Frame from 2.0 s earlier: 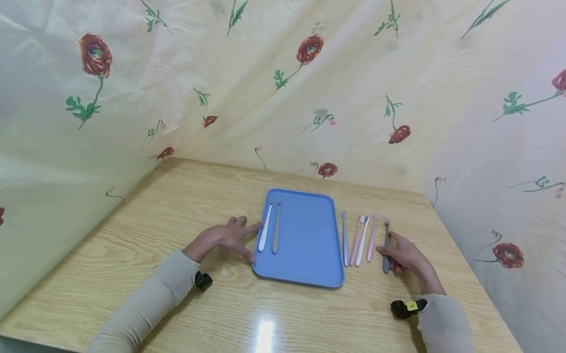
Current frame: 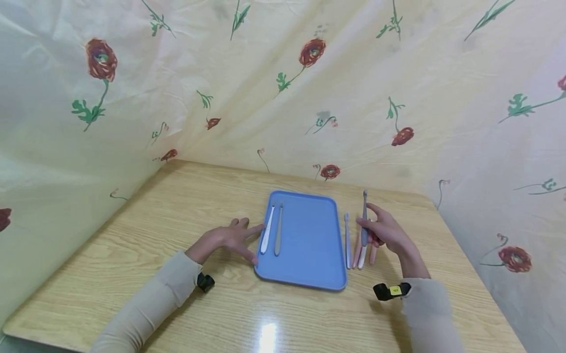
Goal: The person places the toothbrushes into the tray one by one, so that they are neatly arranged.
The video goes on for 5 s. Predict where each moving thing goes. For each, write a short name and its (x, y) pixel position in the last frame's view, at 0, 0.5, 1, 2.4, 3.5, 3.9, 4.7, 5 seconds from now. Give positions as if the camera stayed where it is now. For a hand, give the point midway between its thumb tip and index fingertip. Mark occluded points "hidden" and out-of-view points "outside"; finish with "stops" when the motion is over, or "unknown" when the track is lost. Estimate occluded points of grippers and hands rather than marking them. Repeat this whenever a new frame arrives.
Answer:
dark gray toothbrush: (364, 219) (348, 213) (335, 210) (299, 222) (290, 227) (289, 230) stops
right hand: (369, 211) (354, 205) (340, 202) (304, 215) (296, 220) stops

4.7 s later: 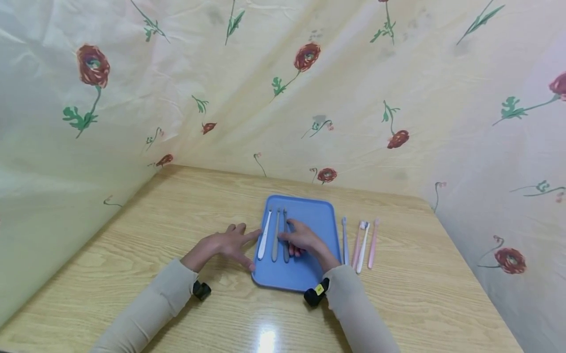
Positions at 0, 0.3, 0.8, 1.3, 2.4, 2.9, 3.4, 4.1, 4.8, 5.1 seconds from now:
right hand: (292, 227) (294, 226) (297, 218) (300, 212) (332, 205) (352, 204) (364, 207) (378, 214) (383, 228) (383, 233)

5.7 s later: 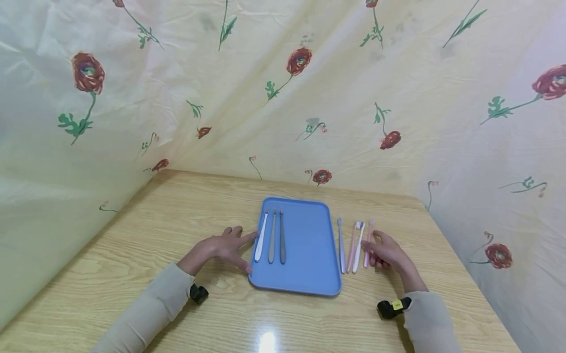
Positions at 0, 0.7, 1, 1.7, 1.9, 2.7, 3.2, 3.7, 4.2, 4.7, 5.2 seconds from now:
pink toothbrush: (368, 244) (368, 243) (369, 243) (371, 240) (370, 236) (370, 228) (364, 219) (352, 217) (338, 215) (324, 214) (313, 215)
right hand: (376, 238) (377, 240) (376, 240) (378, 236) (379, 232) (379, 223) (372, 215) (361, 212) (347, 209) (333, 209) (319, 211)

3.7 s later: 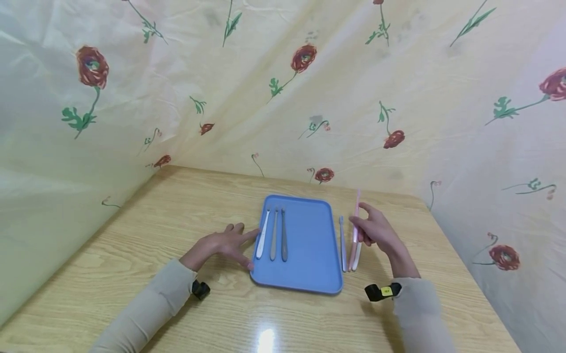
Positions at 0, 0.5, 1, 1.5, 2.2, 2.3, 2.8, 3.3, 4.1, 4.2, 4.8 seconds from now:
pink toothbrush: (356, 216) (342, 214) (328, 213) (316, 214) (304, 218) (302, 219) (296, 226) (294, 230) stops
right hand: (364, 211) (350, 208) (335, 208) (322, 210) (309, 214) (308, 215) (302, 221) (300, 226) stops

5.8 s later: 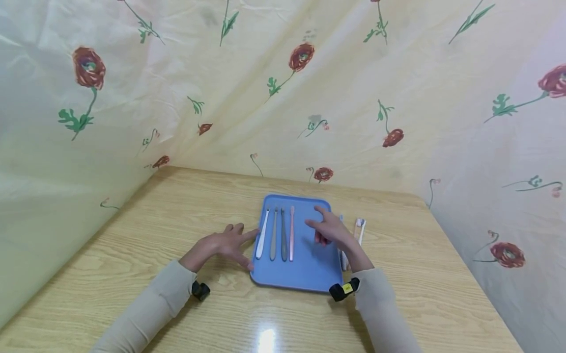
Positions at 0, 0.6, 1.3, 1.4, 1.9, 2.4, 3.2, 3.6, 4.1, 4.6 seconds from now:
peach-pink toothbrush: (356, 229) (356, 229) (356, 229) (356, 229) (356, 229) (356, 229) (356, 229) (358, 247) (360, 247) (354, 244)
right hand: (319, 213) (341, 207) (367, 211) (368, 213) (373, 221) (370, 228) (370, 237) stops

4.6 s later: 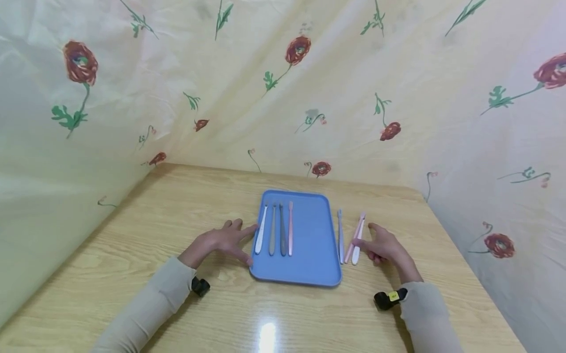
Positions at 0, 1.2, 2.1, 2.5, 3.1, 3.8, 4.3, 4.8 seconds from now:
white toothbrush with purple bristles: (359, 239) (363, 238) (366, 236) (366, 233) (370, 229) (366, 223) (363, 226) (372, 218)
peach-pink toothbrush: (354, 238) (355, 234) (355, 232) (355, 231) (355, 227) (351, 228) (351, 228) (355, 222)
right hand: (370, 232) (371, 231) (372, 231) (374, 227) (378, 221) (373, 217) (371, 220) (379, 216)

